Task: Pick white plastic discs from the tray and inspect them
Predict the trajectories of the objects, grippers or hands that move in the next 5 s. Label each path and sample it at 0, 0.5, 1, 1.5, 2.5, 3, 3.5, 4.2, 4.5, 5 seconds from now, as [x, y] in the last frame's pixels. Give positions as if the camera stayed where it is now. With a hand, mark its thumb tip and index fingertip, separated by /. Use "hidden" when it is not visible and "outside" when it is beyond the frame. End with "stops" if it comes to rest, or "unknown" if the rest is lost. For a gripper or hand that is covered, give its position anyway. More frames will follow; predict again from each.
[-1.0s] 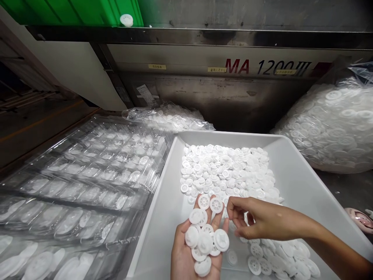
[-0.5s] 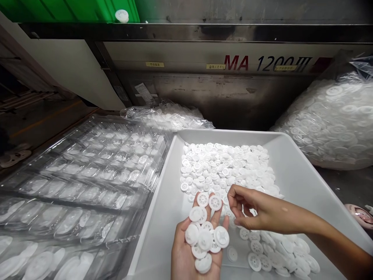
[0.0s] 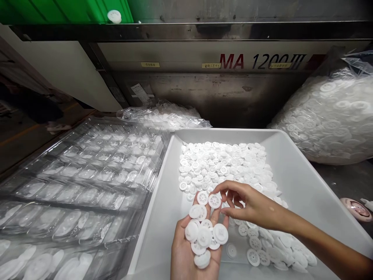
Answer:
handful of white plastic discs: [205, 229] [205, 230] [204, 231] [200, 228] [201, 229] [200, 228] [201, 229] [214, 239] [206, 231] [203, 231]
left hand: [193, 213]/[200, 199] [196, 214]/[201, 203] [195, 215]/[195, 200] [190, 216]/[191, 199] [192, 213]/[193, 199] [191, 217]/[193, 200] [193, 218]/[191, 197] [204, 210]/[209, 195] [195, 213]/[196, 194] [193, 214]/[195, 194]
right hand: [222, 211]/[214, 197] [223, 212]/[217, 200] [229, 237]/[214, 218] [217, 216]/[218, 224] [217, 207]/[219, 219] [218, 203]/[220, 219] [216, 209]/[222, 221] [220, 222]/[205, 215] [229, 223]/[213, 222] [231, 224]/[214, 221]

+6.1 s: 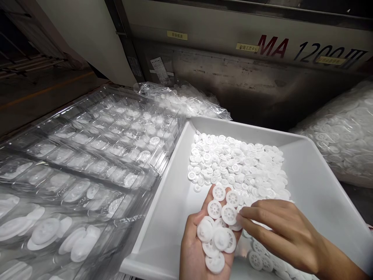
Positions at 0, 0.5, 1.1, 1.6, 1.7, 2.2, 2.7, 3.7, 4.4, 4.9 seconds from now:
handful of white plastic discs: [219, 227] [219, 227] [218, 228] [220, 226] [220, 226] [222, 227] [219, 224] [221, 225] [224, 227] [227, 227]
left hand: [210, 210]/[210, 187] [210, 209]/[213, 190] [210, 209]/[213, 187] [211, 206]/[215, 188] [212, 207]/[215, 188] [213, 207]/[215, 188] [209, 204]/[211, 187] [211, 205]/[213, 188] [216, 207]/[218, 186] [218, 207]/[221, 189]
right hand: [259, 229]/[242, 228] [262, 235]/[240, 230] [249, 237]/[236, 229] [237, 245]/[224, 230] [243, 234]/[231, 223] [238, 232]/[236, 231] [237, 246]/[230, 228] [234, 244]/[228, 213] [238, 225]/[234, 223] [242, 210]/[242, 205]

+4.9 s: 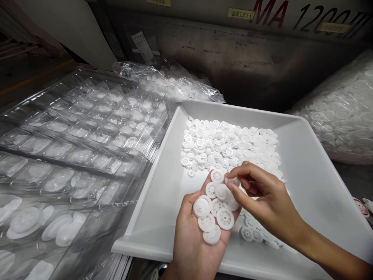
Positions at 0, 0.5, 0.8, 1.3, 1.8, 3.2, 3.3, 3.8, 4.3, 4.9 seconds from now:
handful of white plastic discs: [216, 206] [209, 204] stops
left hand: [206, 188]/[211, 172] [194, 192]/[201, 171] [193, 189]/[197, 171] [194, 190]/[198, 171] [198, 188]/[205, 171] [199, 190]/[208, 171] [199, 189]/[208, 171] [199, 187]/[207, 173] [201, 190]/[209, 172] [194, 189]/[203, 172]
right hand: [230, 189]/[230, 185] [230, 225]/[223, 220] [233, 230]/[255, 247] [241, 223]/[254, 236] [233, 214]/[226, 207] [247, 224]/[262, 237] [244, 215]/[257, 227] [248, 207]/[256, 227] [229, 242]/[230, 239] [235, 254]/[225, 252]

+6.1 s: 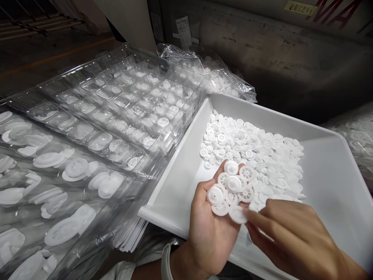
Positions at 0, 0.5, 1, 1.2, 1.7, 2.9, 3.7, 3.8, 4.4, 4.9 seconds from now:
handful of white plastic discs: [231, 192] [233, 191] [234, 195] [233, 195] [233, 194] [237, 194] [240, 194] [241, 195] [239, 197] [238, 196]
left hand: [218, 176]/[226, 159] [220, 177]/[230, 164] [224, 178]/[237, 161] [224, 178]/[238, 161] [226, 178]/[240, 159] [223, 178]/[240, 162] [227, 176]/[248, 166] [228, 176]/[249, 166] [228, 179]/[241, 168] [224, 178]/[237, 166]
right hand: [256, 226]/[246, 220] [247, 226]/[237, 215] outside/[237, 233] [261, 277]/[235, 233] outside/[240, 236] [258, 262]/[233, 229] [243, 236]/[232, 218] [242, 236]/[232, 219] [239, 207]/[233, 197] [249, 211]/[252, 218]

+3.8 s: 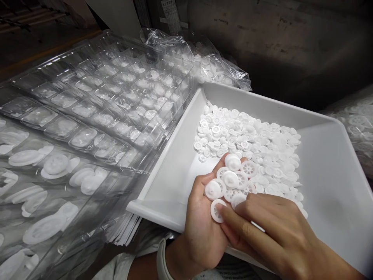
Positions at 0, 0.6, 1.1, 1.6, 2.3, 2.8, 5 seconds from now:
handful of white plastic discs: [230, 186] [230, 188] [227, 187] [226, 185] [226, 185] [235, 188] [169, 191]
left hand: [217, 167]/[238, 156] [217, 171]/[232, 158] [214, 170]/[227, 156] [215, 170]/[226, 155] [216, 171]/[228, 156] [223, 170]/[233, 156] [170, 175]/[185, 158]
right hand: [231, 227]/[221, 211] [228, 198]/[222, 188] [238, 201]/[241, 208] [242, 195]/[245, 207] [243, 192]/[248, 208] [259, 169]/[250, 152] [173, 200]/[170, 191]

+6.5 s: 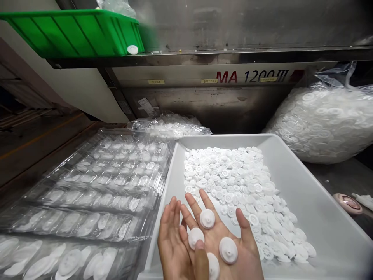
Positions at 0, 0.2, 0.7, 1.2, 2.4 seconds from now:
handful of white plastic discs: [211, 243] [214, 244] [220, 247] [200, 251] [190, 262]
left hand: [200, 231]/[169, 207] [186, 226]/[171, 203] unknown
right hand: [238, 206]/[202, 194] [239, 207]/[208, 192] [244, 209]/[208, 192] [202, 244]/[201, 203] [199, 267]/[203, 222]

